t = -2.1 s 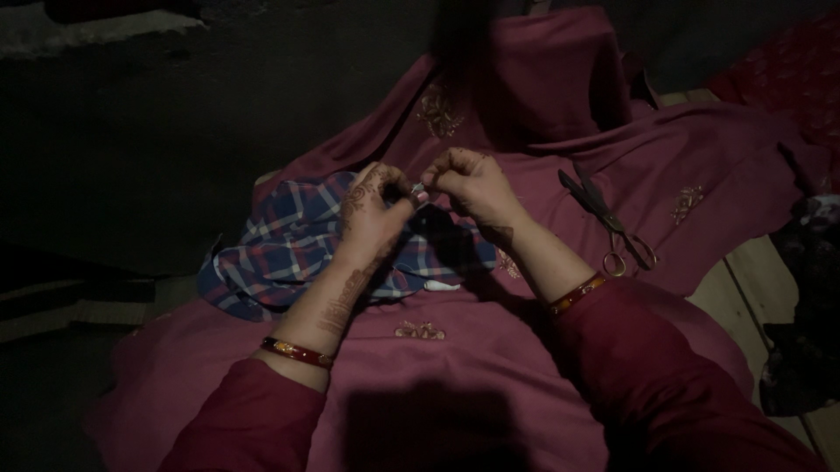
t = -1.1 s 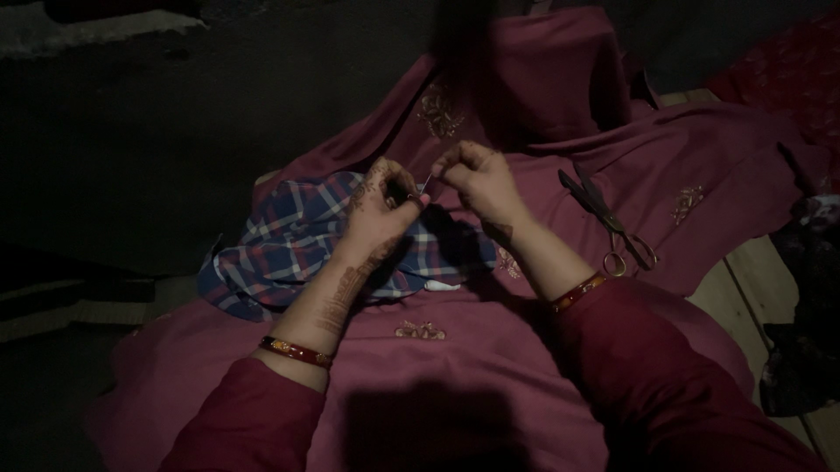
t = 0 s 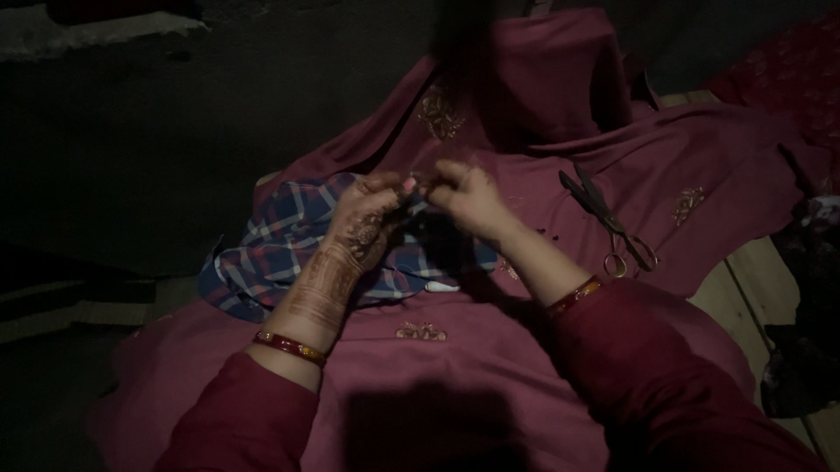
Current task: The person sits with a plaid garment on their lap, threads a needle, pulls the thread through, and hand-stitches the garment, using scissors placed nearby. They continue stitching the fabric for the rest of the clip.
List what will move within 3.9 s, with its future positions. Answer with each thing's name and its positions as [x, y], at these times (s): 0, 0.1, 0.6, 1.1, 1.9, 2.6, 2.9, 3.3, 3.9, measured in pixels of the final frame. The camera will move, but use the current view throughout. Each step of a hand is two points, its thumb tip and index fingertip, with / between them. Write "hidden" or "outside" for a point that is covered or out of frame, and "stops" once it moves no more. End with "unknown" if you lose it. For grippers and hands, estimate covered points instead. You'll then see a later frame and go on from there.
left hand: [411, 184]/[401, 183] [403, 183]/[398, 178] [404, 192]/[410, 182] [408, 192]/[399, 190] [417, 200]/[399, 195] [416, 198]/[405, 191] stops
right hand: [437, 195]/[431, 182] [421, 203]/[405, 187] [424, 189]/[423, 187] [420, 190]/[425, 191] [425, 187]/[420, 184] [427, 182]/[427, 182] stops

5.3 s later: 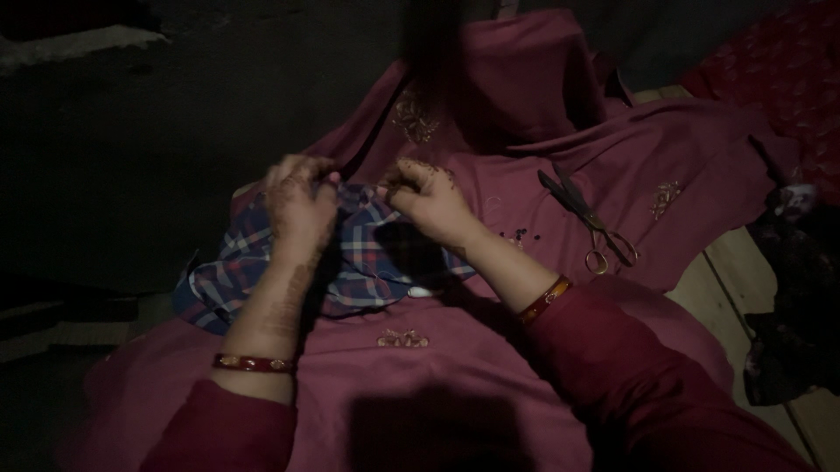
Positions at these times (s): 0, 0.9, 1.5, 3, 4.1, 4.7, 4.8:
blue plaid garment: [324, 257] [324, 257] [324, 257] [334, 253] [341, 240] [339, 249] [339, 252]
sewing needle with thread: [373, 187] [397, 169] [491, 106] [423, 195] hidden [413, 210] [410, 209]
left hand: [331, 184]/[325, 161] [342, 177]/[337, 168] [202, 173]/[182, 161] [335, 203]/[325, 180] [299, 206]/[290, 201] [351, 255]/[357, 236] [369, 290]/[374, 280]
right hand: [384, 193]/[380, 190] [417, 174]/[408, 170] [519, 110]/[514, 102] [420, 198]/[424, 178] [446, 219]/[444, 209] [400, 208]/[415, 192] [397, 207]/[411, 197]

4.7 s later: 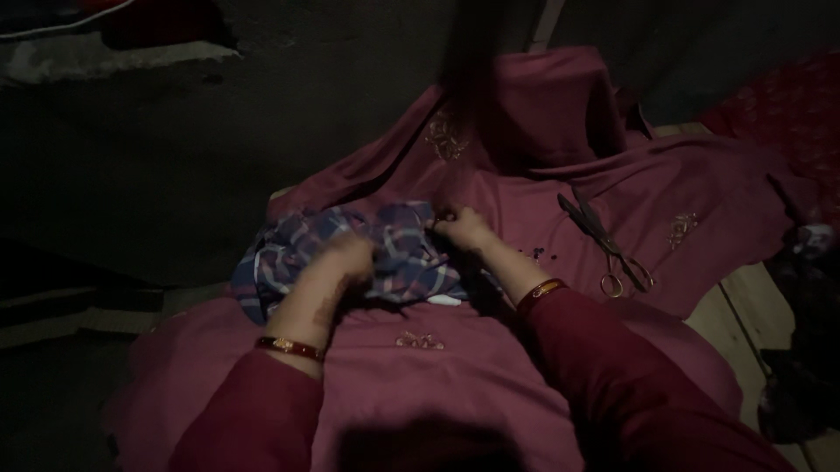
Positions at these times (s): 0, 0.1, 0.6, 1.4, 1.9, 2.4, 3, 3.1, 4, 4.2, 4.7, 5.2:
blue plaid garment: [361, 256] [361, 259] [363, 249] [358, 263] [362, 261] [393, 224] [367, 248] stops
sewing needle with thread: [433, 224] [430, 223] hidden hidden [456, 221] hidden hidden hidden hidden hidden hidden hidden
left hand: [371, 263]/[378, 245] [385, 298]/[390, 289] [405, 238]/[375, 179] [365, 252]/[359, 242] [380, 218]/[374, 191] [337, 168]/[296, 134] [369, 221]/[365, 217] [380, 222]/[379, 211] [382, 191]/[387, 186] [370, 186]/[375, 185] [377, 191]/[366, 170] [422, 218]/[419, 203]
right hand: [421, 221]/[436, 208] [419, 220]/[432, 212] [444, 182]/[432, 176] [462, 210]/[468, 198] [442, 226]/[455, 203] [503, 141]/[495, 140] [429, 275]/[432, 261] [428, 251]/[428, 241] [449, 221]/[454, 217] [464, 196]/[462, 196] [453, 196]/[453, 195] [458, 207]/[451, 203]

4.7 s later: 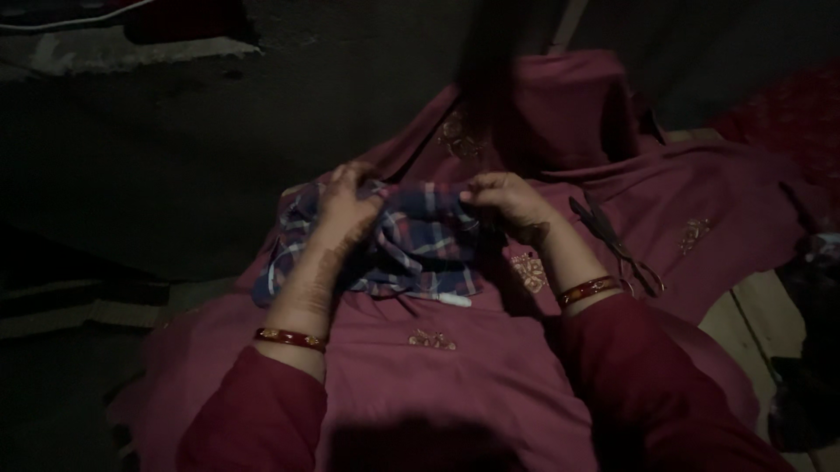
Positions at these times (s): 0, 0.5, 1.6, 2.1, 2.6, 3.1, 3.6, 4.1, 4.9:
sewing needle with thread: hidden hidden [567, 267] [555, 269] [449, 202] [444, 204] [444, 203] [442, 208] [439, 210]
left hand: [387, 190]/[376, 168] [432, 218]/[428, 203] [430, 192]/[430, 185] [431, 201]/[429, 191] [429, 211]/[432, 201] [429, 215]/[431, 204] [430, 213]/[431, 205] [428, 212]/[428, 206] [429, 213]/[424, 209]
right hand: [463, 196]/[464, 196] [468, 208]/[461, 203] [568, 268]/[577, 267] [564, 236]/[586, 214] [458, 202]/[452, 196] [450, 206]/[447, 201] [450, 203]/[446, 188] [451, 212]/[446, 207] [450, 209]/[441, 207]

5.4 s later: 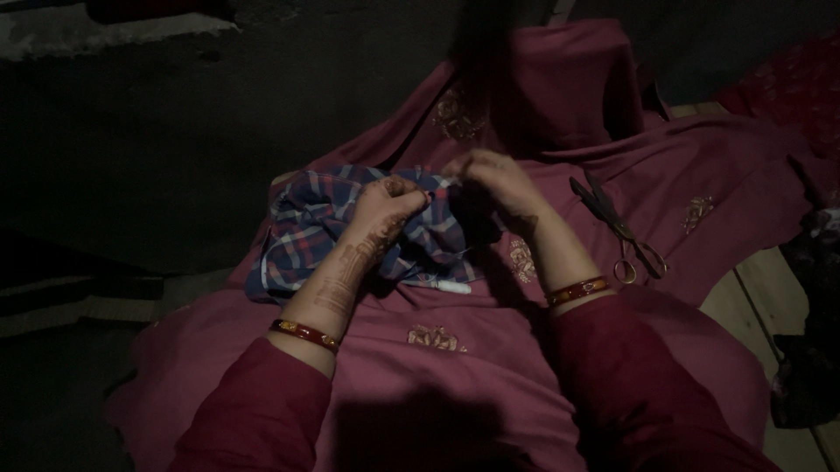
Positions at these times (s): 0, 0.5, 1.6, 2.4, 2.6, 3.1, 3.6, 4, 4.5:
right hand: [469, 172]/[453, 169] [444, 210]/[432, 194] [444, 207]/[431, 191] [443, 206]/[432, 192] [442, 204]/[432, 192] [444, 201]/[434, 189] [449, 201]/[436, 186] [444, 201]/[433, 184] [446, 196]/[435, 179]

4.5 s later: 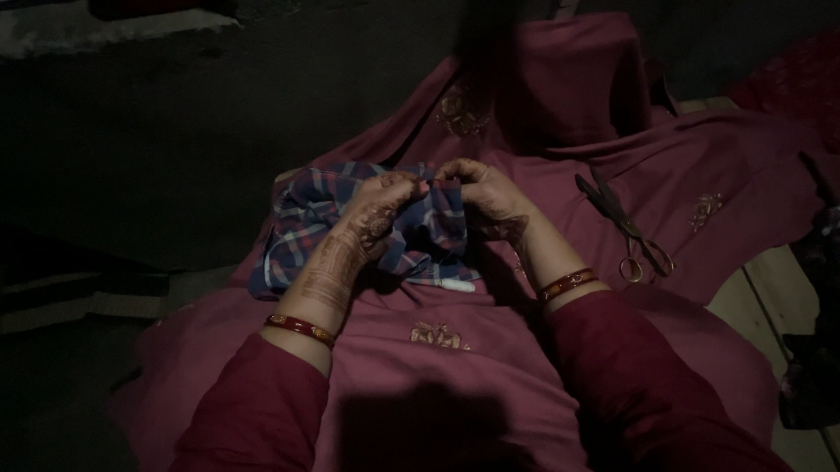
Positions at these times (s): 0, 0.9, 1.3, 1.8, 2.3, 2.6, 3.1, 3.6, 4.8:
sewing needle with thread: hidden hidden hidden hidden [440, 169] [433, 173] [427, 168] hidden [421, 190]
right hand: [450, 193]/[439, 175] [454, 190]/[438, 170] [449, 192]/[435, 168] [450, 194]/[437, 169] [448, 178]/[439, 165] [440, 179]/[433, 169] [453, 166]/[442, 152] [425, 187]/[424, 176] [428, 199]/[430, 192]

